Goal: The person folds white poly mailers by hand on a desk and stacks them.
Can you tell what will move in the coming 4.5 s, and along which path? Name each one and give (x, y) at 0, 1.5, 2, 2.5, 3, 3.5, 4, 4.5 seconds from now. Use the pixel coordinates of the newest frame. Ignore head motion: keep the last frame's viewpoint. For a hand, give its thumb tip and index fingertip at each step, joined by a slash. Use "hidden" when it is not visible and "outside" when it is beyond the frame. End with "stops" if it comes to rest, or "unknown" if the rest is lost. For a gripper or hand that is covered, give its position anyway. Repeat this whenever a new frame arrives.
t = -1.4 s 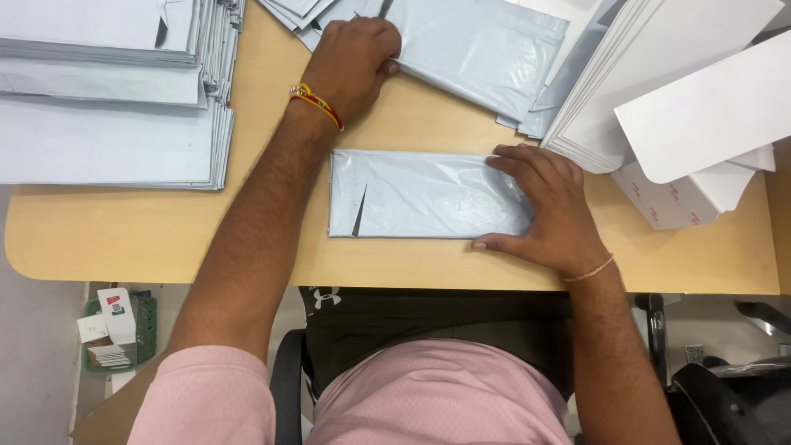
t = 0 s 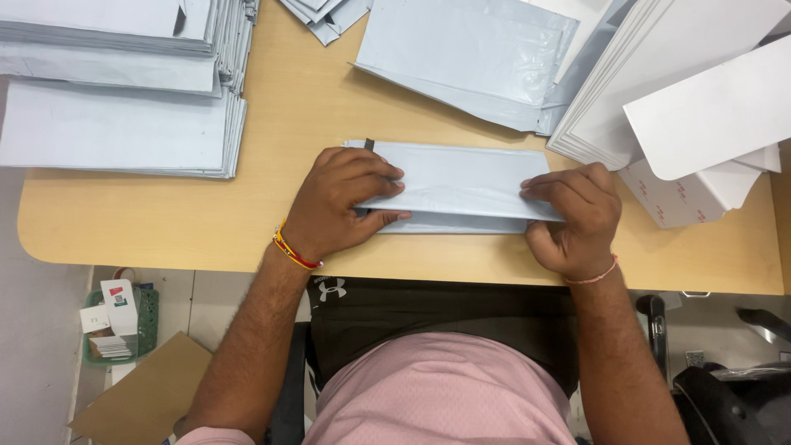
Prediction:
white poly mailer: (451, 180) (452, 198) (458, 210) (458, 210) (458, 210) (458, 210) hidden hidden
white poly mailer: (463, 56) (463, 56) (470, 108) (459, 156) (456, 161) (478, 171) (452, 193) (444, 189)
left hand: (403, 216)/(392, 195) (380, 118)/(390, 101) (397, 151)/(402, 123) (386, 158)/(392, 118) (383, 173)/(397, 172) (399, 174)/(398, 168) (378, 151)/(341, 182) (368, 151)/(337, 182)
right hand: (538, 219)/(529, 195) (484, 235)/(496, 177) (535, 173)/(571, 138) (543, 185)/(568, 148) (545, 177)/(547, 179) (605, 182)/(615, 182) (549, 162)/(551, 160) (485, 235)/(506, 155)

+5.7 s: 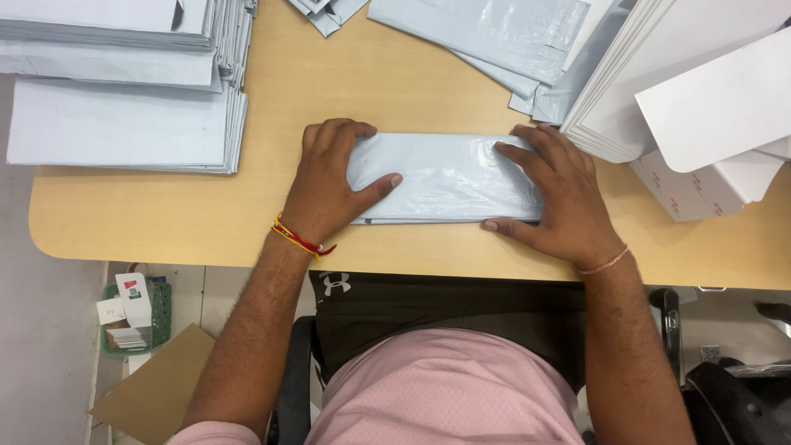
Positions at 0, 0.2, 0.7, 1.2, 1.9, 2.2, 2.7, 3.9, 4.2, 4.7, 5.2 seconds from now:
white poly mailer: (445, 177) (447, 177) (458, 188) (458, 188) (458, 188) (458, 188) (458, 188) hidden hidden hidden hidden
white poly mailer: (477, 30) (477, 30) (477, 30) (482, 50) (477, 113) (477, 131) (477, 129) (456, 172) (452, 174) (449, 178) (447, 180)
left hand: (396, 183)/(370, 135) (397, 182)/(371, 135) (415, 66)/(448, 21) (430, 84)/(430, 60) (427, 102)/(408, 110) (435, 132)/(420, 130) (400, 138)/(409, 129) (378, 123)/(350, 107) (380, 127)/(355, 117) (391, 145)/(374, 134) (399, 143)/(387, 124)
right hand: (483, 230)/(500, 150) (484, 230)/(500, 149) (488, 237)/(506, 152) (489, 232)/(508, 153) (534, 168)/(604, 118) (552, 166)/(553, 138) (565, 167)/(557, 138) (564, 153)/(565, 139) (555, 159)/(549, 146) (487, 229)/(527, 135) (480, 244)/(512, 140)

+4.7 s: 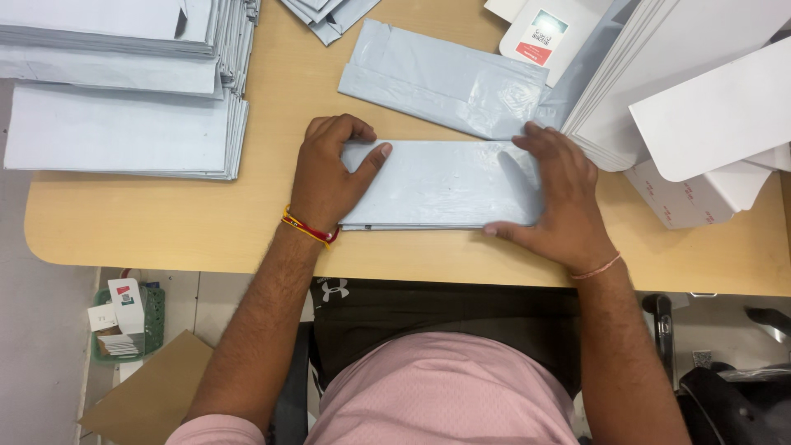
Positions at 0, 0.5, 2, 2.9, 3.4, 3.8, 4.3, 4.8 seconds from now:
white poly mailer: (444, 82) (444, 82) (454, 126) (444, 165) (435, 174) (426, 179) (429, 180) (393, 204)
left hand: (386, 150)/(369, 140) (394, 149)/(382, 130) (392, 118)/(374, 110) (362, 121)/(337, 101) (364, 139)/(348, 138) (370, 144)/(364, 133) (386, 167)/(373, 139) (387, 167)/(374, 140)
right hand: (480, 234)/(519, 142) (473, 248)/(504, 147) (507, 208)/(521, 155) (500, 225)/(562, 148) (477, 237)/(515, 144) (467, 243)/(500, 149) (515, 168)/(519, 139) (548, 120)/(558, 122)

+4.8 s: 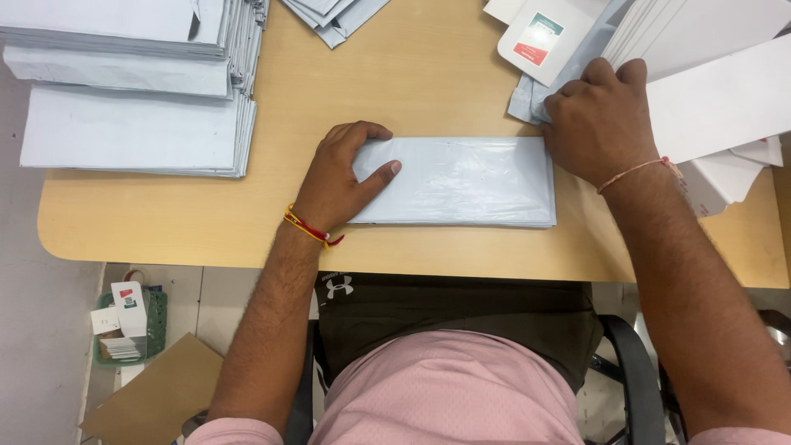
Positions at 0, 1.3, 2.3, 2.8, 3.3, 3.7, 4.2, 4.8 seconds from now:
white poly mailer: hidden (461, 48) (452, 143) (452, 143) (465, 141) (504, 114) (479, 151) (464, 179)
left hand: (398, 166)/(385, 140) (396, 169)/(382, 145) (393, 177)/(405, 146) (394, 175)/(402, 141) (392, 158)/(363, 106) (389, 155)/(361, 109) (390, 158)/(365, 128) (374, 167)/(368, 149)
right hand: (558, 121)/(567, 124) outside (559, 164)/(543, 132) (522, 152)/(542, 118) (536, 144)/(546, 137) (600, 113)/(608, 110) (557, 150)/(600, 103) (569, 204)/(558, 202)

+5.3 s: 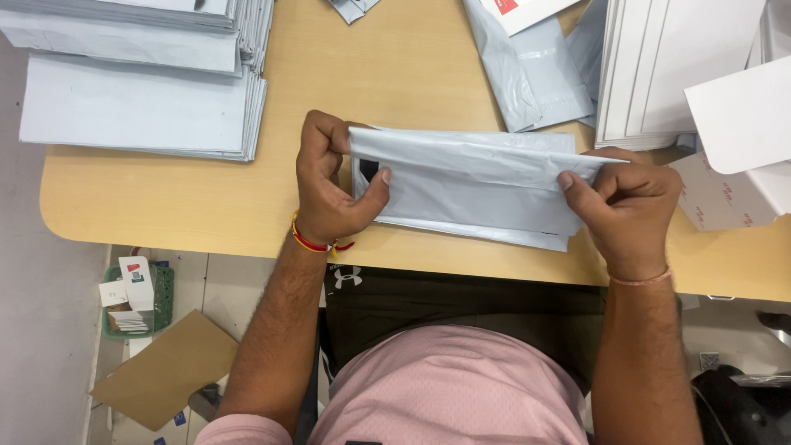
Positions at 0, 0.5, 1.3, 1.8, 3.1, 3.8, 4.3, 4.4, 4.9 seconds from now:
white poly mailer: (476, 177) (491, 184) (479, 187) (475, 192) (457, 186) stops
white poly mailer: (529, 72) (529, 72) (529, 72) (529, 72) (523, 53) (564, 81) (475, 152) (480, 161) (480, 188)
left hand: (383, 166)/(354, 137) (391, 166)/(383, 150) (414, 247)/(393, 198) (411, 246)/(413, 133) (413, 236)/(393, 128) (379, 175)/(326, 73) (390, 168)/(348, 94) (388, 169)/(354, 107) (369, 161)/(366, 167)
right hand: (565, 181)/(601, 221) (585, 185)/(607, 158) (533, 249)/(544, 232) (521, 264)/(532, 152) (501, 109)/(518, 105) (709, 101)/(685, 112) (572, 168)/(608, 138) (557, 184)/(596, 150) (582, 172)/(607, 164)

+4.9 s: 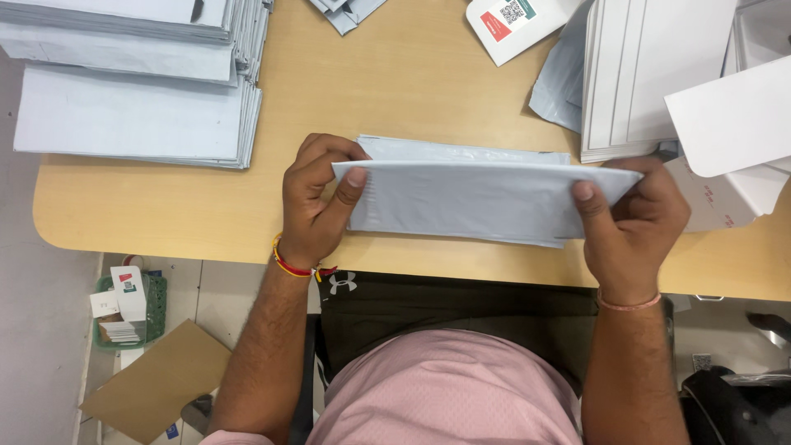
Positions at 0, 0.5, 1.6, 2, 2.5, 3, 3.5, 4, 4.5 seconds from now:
white poly mailer: (476, 198) (459, 192) (452, 189) (452, 189) (452, 189) (452, 189) (452, 189) hidden hidden
white poly mailer: (560, 77) (560, 77) (555, 62) (564, 42) (496, 116) (444, 172) (446, 153) (447, 167) (469, 199)
left hand: (366, 170)/(363, 175) (380, 149)/(356, 157) (384, 180)/(384, 161) (383, 179)/(381, 161) (384, 177)/(379, 150) (368, 153)/(361, 132) (368, 154)/(362, 133) (362, 173)/(338, 128) (357, 174)/(373, 157)
right hand: (574, 181)/(599, 174) (541, 167)/(554, 158) (523, 109)/(544, 114) (562, 76)/(569, 85) (665, 51)/(615, 43) (572, 150)/(536, 138) (574, 89)/(546, 80) (555, 181)/(568, 146) (576, 182)/(574, 181)

